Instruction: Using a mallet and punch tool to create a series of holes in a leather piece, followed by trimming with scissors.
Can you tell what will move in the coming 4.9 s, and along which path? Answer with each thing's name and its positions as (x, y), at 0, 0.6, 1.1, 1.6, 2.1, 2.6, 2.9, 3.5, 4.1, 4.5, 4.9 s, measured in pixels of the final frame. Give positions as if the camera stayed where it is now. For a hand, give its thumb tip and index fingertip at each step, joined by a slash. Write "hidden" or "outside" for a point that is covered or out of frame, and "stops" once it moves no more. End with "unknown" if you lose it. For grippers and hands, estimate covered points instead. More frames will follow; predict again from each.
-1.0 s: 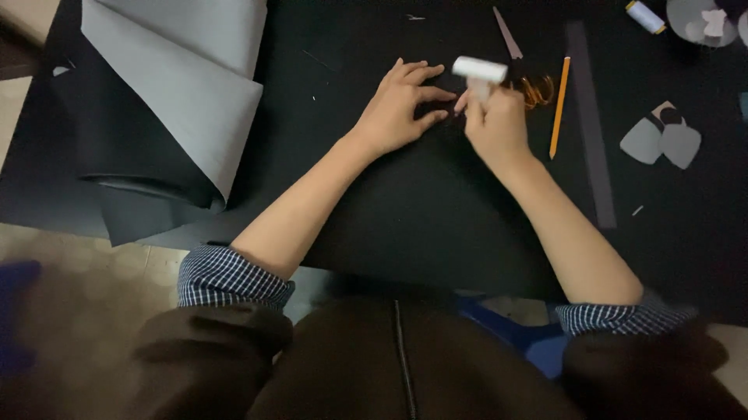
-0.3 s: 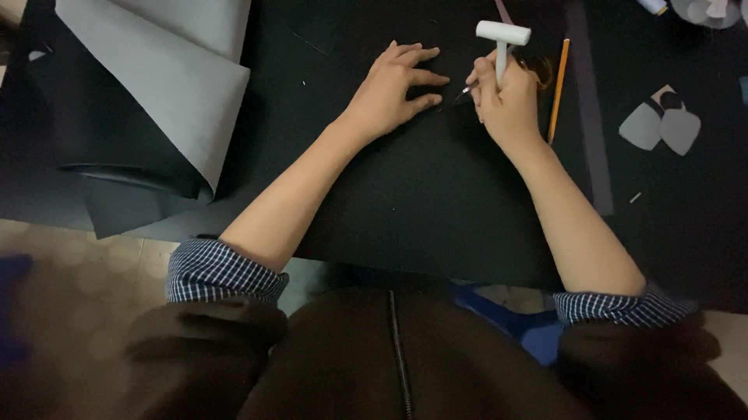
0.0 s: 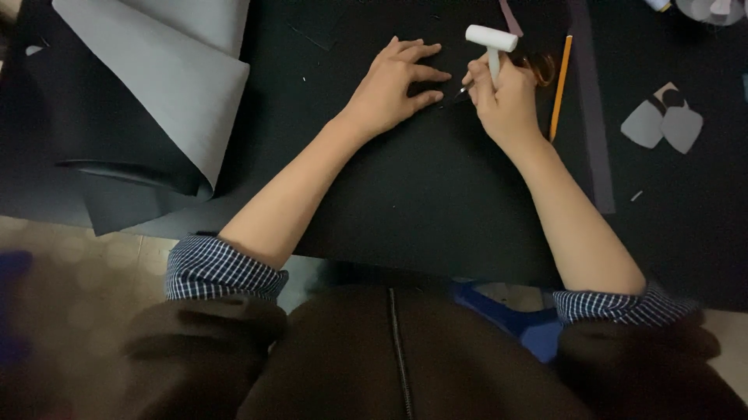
white mallet: (493, 52) (474, 64) (481, 63) (458, 77) (486, 54) (536, 19) (500, 2) (475, 17) (483, 6) (460, 31) (465, 30)
thin black metal punch: (459, 93) (458, 94) (459, 94) (452, 89) (462, 54) (451, 41) (448, 48) (433, 36) (436, 41) (430, 44) (428, 42)
left hand: (439, 96)/(449, 75) (438, 94)/(450, 75) (439, 93)/(451, 75) (447, 96)/(451, 76) (456, 91)/(452, 88) (447, 82)/(443, 80) (438, 77)/(438, 68) (427, 67)/(427, 56) stops
right hand: (472, 64)/(469, 81) (462, 78)/(460, 86) (463, 74)/(462, 85) (462, 87)/(464, 91) (465, 75)/(478, 39) (528, 40)/(522, 20) (521, 48)/(511, 32) (508, 70)/(507, 47) (506, 75)/(510, 61) (491, 88)/(481, 70) (494, 83)/(489, 88)

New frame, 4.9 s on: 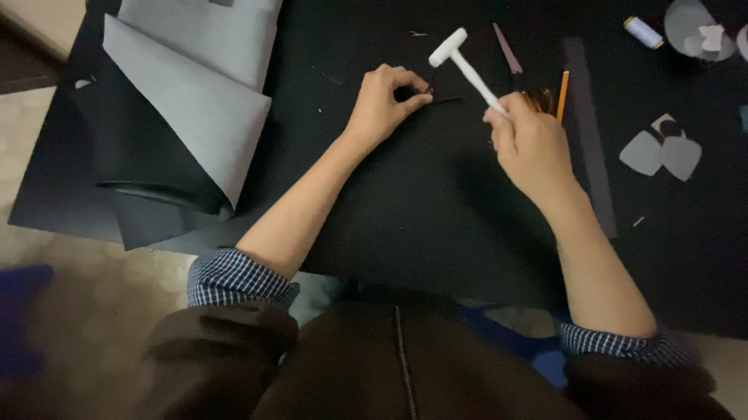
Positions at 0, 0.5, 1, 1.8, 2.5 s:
white mallet: (465, 68) (506, 39) (463, 68) (499, 42) (474, 59)
right hand: (492, 114)/(488, 119) (507, 102)/(501, 104) (487, 114)/(487, 115) (512, 105)/(494, 111) (499, 111)/(489, 115)

